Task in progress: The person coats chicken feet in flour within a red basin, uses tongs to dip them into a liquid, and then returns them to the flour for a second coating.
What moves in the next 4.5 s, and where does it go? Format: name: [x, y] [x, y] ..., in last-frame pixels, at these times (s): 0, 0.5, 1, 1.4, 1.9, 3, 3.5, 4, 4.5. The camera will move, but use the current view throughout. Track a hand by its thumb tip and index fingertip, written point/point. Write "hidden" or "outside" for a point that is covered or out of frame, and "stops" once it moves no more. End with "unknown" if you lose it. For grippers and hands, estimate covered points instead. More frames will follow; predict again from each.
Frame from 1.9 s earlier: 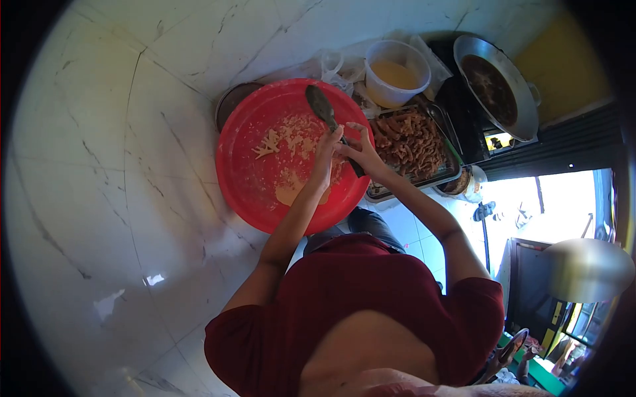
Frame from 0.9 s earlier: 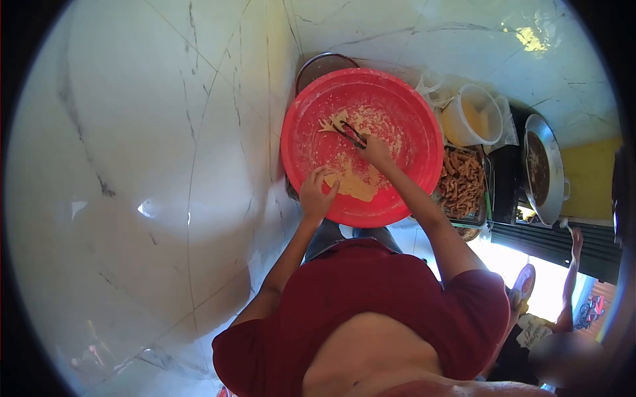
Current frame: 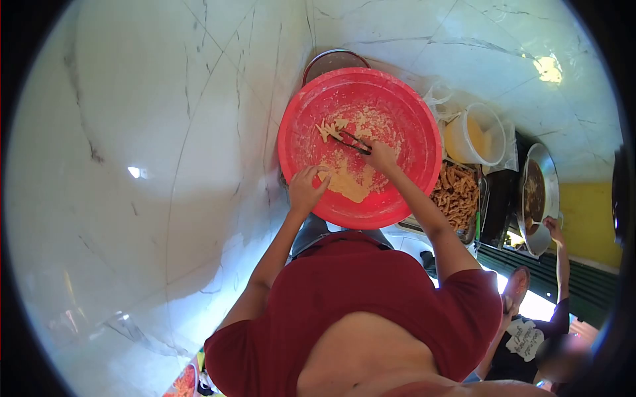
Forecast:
black tongs: [353, 143] [350, 144] [351, 149] [349, 146] [348, 141] [345, 147] [342, 151] [343, 154] [369, 178]
floured chicken foot: [326, 130] [326, 130] [325, 144] [322, 140] [322, 142] [322, 142] [320, 140] [326, 147] [343, 181]
right hand: [362, 155]/[363, 139] [359, 156]/[361, 145] [366, 162]/[363, 150] [360, 157]/[357, 143] [359, 155]/[357, 142] [358, 158]/[358, 150] [349, 166]/[352, 158] [357, 169]/[355, 158] [386, 183]/[380, 178]

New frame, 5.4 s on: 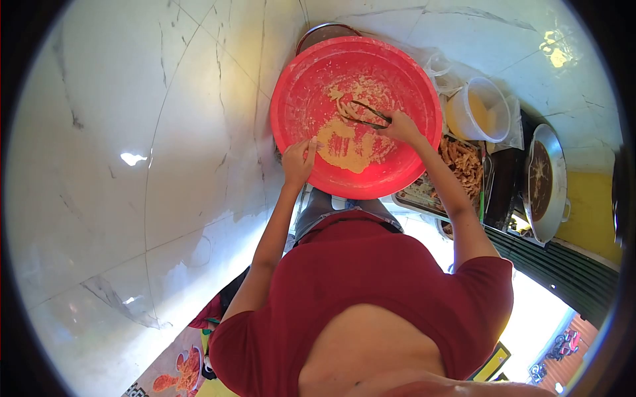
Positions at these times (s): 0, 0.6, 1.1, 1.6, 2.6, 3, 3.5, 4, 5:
black tongs: [368, 115] [381, 121] [509, 136] [481, 117] [492, 117] [485, 117] [492, 127] [492, 127] [459, 122]
floured chicken foot: [344, 108] [355, 104] [501, 105] [494, 104] [482, 101] [474, 101] [483, 100] [485, 98] [439, 90]
left hand: [314, 140]/[317, 145] [319, 142]/[320, 145] [402, 144]/[401, 139] [452, 140]/[457, 118] [450, 138]/[455, 126] [449, 137]/[454, 126] [450, 137]/[454, 127] [449, 137]/[452, 127] [368, 117]/[368, 110]
right hand: [380, 133]/[382, 119] [390, 137]/[393, 125] [506, 154]/[513, 145] [484, 129]/[486, 123] [495, 133]/[497, 128] [487, 131]/[491, 126] [490, 146]/[498, 136] [491, 146]/[498, 137] [462, 142]/[470, 127]

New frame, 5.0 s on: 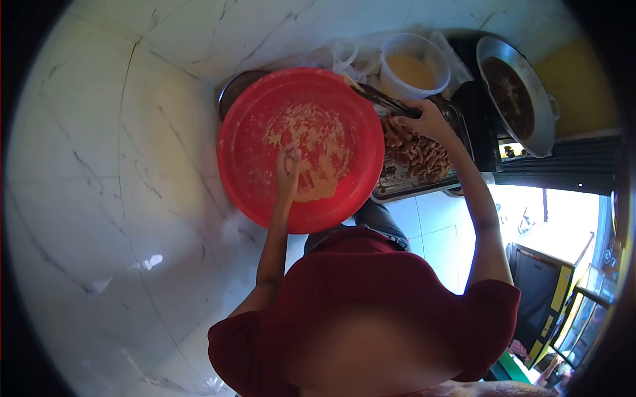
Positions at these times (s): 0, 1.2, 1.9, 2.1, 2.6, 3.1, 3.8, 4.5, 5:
black tongs: [386, 100] [301, 151] [381, 103] [435, 64] [410, 75] [446, 64] [413, 74] [431, 75] [429, 82]
floured chicken foot: [351, 81] [300, 186] [300, 186] hidden hidden hidden hidden hidden hidden
floured chicken foot: hidden [282, 141] [353, 80] [413, 39] [415, 40] [417, 41] [411, 44] [405, 47] [406, 54]
left hand: [298, 153]/[297, 145] [261, 193]/[260, 187] [282, 173]/[284, 169] [325, 143]/[324, 140] [389, 107]/[385, 81] [385, 106]/[385, 85] [386, 107]/[387, 88] stops
right hand: [399, 119]/[400, 98] [314, 162]/[310, 147] [389, 123]/[393, 102] [440, 83]/[449, 70] [419, 85]/[420, 79] [455, 84]/[457, 70] [418, 84]/[424, 77] [436, 95]/[441, 80] [435, 100]/[439, 87]

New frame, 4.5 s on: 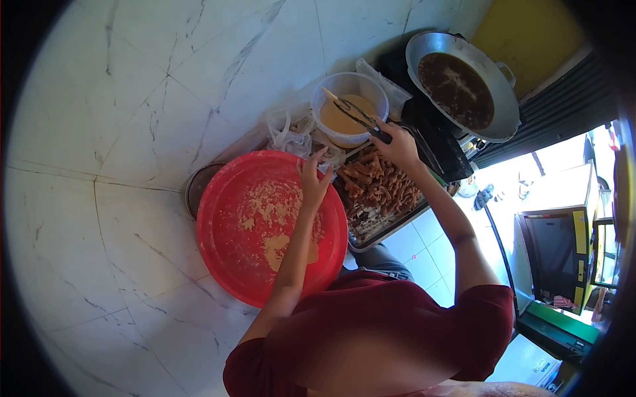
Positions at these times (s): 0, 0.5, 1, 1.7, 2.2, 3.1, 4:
black tongs: [363, 119] [364, 125] [366, 126] [294, 262] [255, 225] [278, 217] [346, 116]
floured chicken foot: [331, 96] [335, 102] [339, 104] [284, 263] [280, 261] [280, 261] hidden
floured chicken foot: [247, 223] [247, 223] [247, 223] [247, 223] [247, 223] [248, 205] hidden
left hand: [331, 167]/[326, 151] [331, 167]/[326, 151] [321, 175]/[312, 160] [241, 290]/[233, 285] [250, 287]/[241, 282] [254, 284]/[246, 279] [342, 176]/[330, 158]
right hand: [374, 138]/[375, 118] [376, 142]/[377, 125] [375, 145]/[376, 126] [312, 268]/[298, 254] [267, 228]/[256, 218] [294, 232]/[289, 210] [357, 123]/[359, 114]

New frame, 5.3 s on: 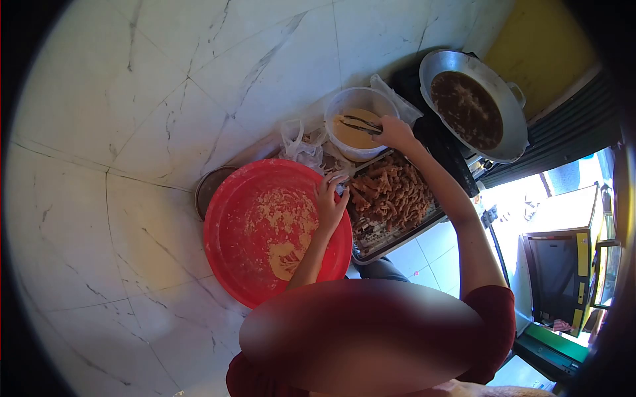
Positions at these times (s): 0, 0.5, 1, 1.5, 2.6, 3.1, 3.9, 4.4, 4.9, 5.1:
black tongs: [363, 125] [375, 139] [377, 141] [359, 155] [351, 143] [343, 160] stops
floured chicken foot: [339, 119] [348, 118] [349, 120] [319, 138] hidden hidden hidden hidden hidden hidden
left hand: [347, 190]/[344, 178] [348, 190]/[345, 179] [348, 189]/[345, 179] [310, 207]/[306, 196] [303, 249]/[297, 238] [353, 225]/[326, 204] [244, 275]/[240, 269] [251, 284]/[250, 281] stops
right hand: [375, 137]/[376, 126] [385, 159]/[388, 138] [385, 161]/[388, 140] [372, 176]/[372, 154] [370, 162]/[362, 120] [357, 154]/[346, 125] [294, 245]/[294, 243] [298, 264]/[298, 255] [275, 255]/[274, 253] [289, 267]/[288, 265]

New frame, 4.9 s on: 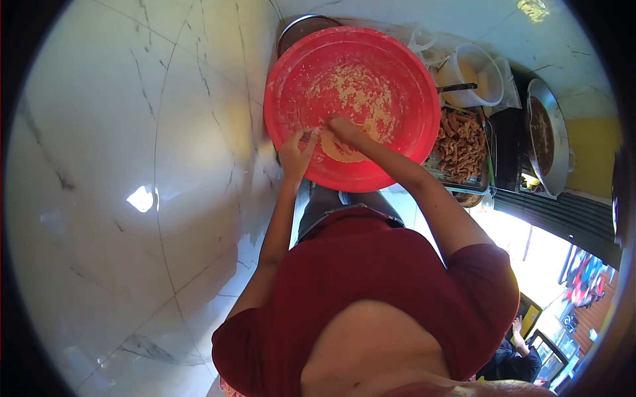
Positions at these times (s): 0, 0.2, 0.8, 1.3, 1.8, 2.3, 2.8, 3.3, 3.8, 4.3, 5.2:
left hand: [316, 132]/[312, 132] [316, 133]/[311, 131] [317, 133]/[313, 133] [321, 133]/[316, 132] [345, 152]/[341, 139] [347, 162]/[346, 149] [355, 161]/[350, 150] [352, 160]/[347, 145] [342, 146]/[336, 138] [322, 143]/[318, 133] [323, 143]/[320, 135]
right hand: [328, 129]/[327, 126] [335, 147]/[334, 146] [347, 162]/[347, 150] [365, 164]/[364, 156] [370, 158]/[366, 148] [382, 147]/[382, 133] [367, 151]/[366, 144] [371, 156]/[370, 142] [361, 146]/[360, 139] [347, 134]/[348, 126] [348, 169]/[356, 153]

